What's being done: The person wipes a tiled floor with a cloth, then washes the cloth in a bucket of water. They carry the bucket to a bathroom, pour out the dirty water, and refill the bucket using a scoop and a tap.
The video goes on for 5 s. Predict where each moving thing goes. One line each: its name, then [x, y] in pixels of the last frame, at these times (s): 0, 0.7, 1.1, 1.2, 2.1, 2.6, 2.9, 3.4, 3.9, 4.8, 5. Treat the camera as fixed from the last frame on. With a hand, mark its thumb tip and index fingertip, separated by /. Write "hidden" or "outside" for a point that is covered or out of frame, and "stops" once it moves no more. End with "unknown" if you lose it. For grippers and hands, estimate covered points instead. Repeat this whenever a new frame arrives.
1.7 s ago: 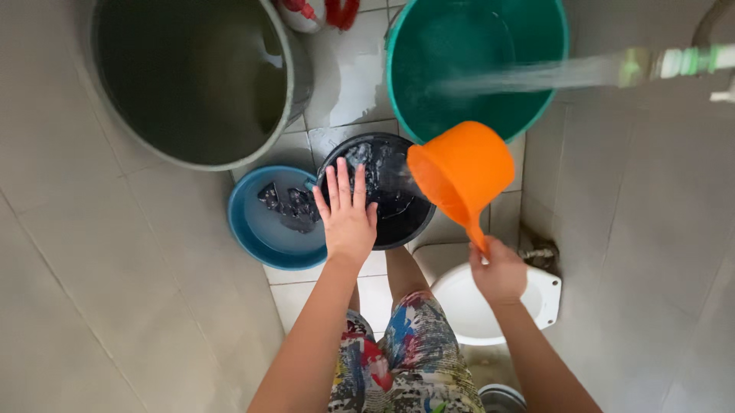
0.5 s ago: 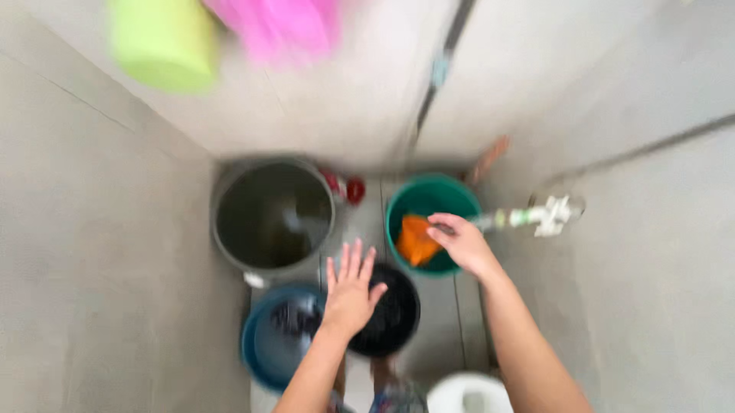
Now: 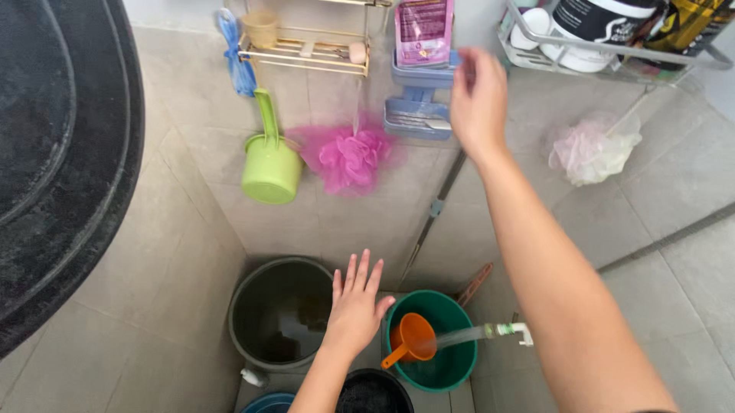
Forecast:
pink detergent sachet: [423, 32] [431, 37] [456, 166] [455, 236] outside outside outside outside outside [426, 111] [427, 45]
left hand: [392, 300]/[379, 261] [361, 341]/[347, 299] [353, 375]/[341, 335] [350, 388]/[340, 346] outside/[356, 395] outside/[357, 394] outside/[356, 394] outside/[350, 392] outside/[356, 375] [380, 391]/[370, 347] [379, 392]/[365, 346]
right hand: [460, 76]/[466, 60] [460, 27]/[467, 24] [487, 175]/[499, 178] [479, 241]/[488, 242] outside outside outside outside outside unknown

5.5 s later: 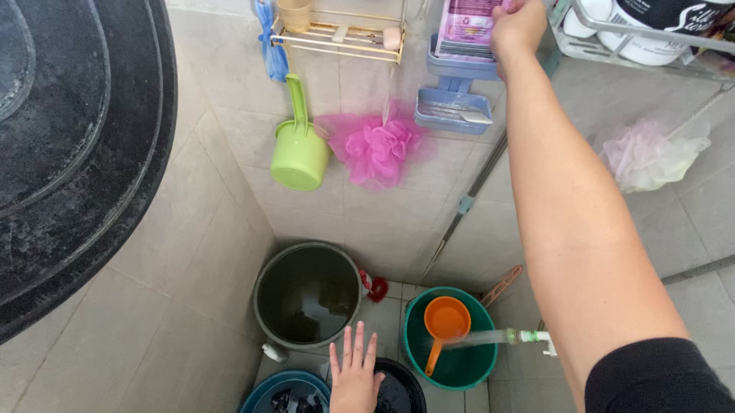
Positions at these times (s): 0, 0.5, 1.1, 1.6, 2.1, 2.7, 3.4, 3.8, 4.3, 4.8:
left hand: [383, 379]/[372, 335] [391, 387]/[386, 344] outside outside outside outside outside outside outside outside
right hand: [497, 10]/[507, 11] [487, 120]/[503, 120] outside outside outside outside outside outside unknown

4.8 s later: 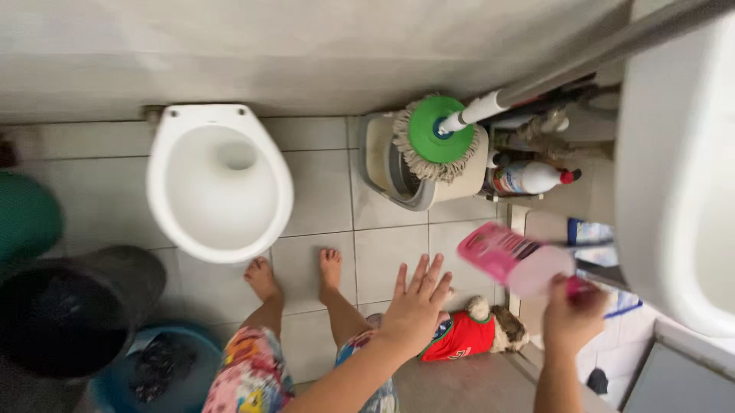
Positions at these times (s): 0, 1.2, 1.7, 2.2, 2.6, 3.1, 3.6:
translucent bottle of pink liquid: [517, 259] outside outside outside outside outside outside
left hand: [446, 316]/[447, 274] outside outside outside outside unknown
right hand: [560, 276]/[573, 287] outside unknown

